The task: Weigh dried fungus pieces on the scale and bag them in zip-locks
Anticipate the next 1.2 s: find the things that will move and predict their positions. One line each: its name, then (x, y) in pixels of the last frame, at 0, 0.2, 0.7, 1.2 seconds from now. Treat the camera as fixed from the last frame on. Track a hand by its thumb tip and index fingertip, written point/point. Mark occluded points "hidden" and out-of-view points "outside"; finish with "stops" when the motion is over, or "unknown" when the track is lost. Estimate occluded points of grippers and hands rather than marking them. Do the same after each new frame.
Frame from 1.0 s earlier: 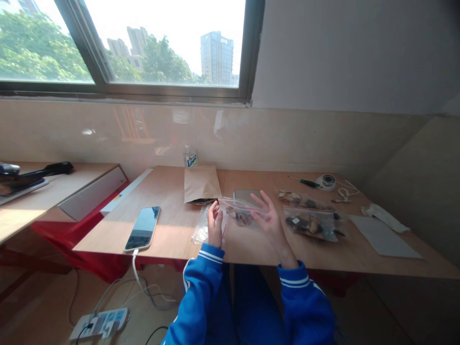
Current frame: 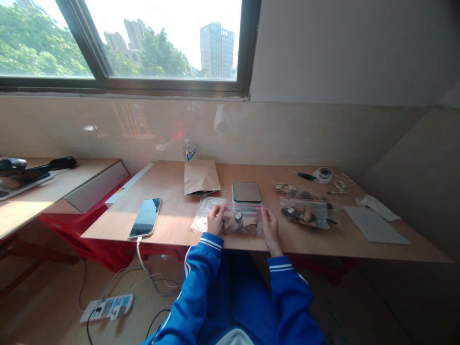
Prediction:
right hand: (262, 208)/(258, 210) (262, 208)/(259, 210) (264, 208)/(259, 210) (244, 209)/(241, 200)

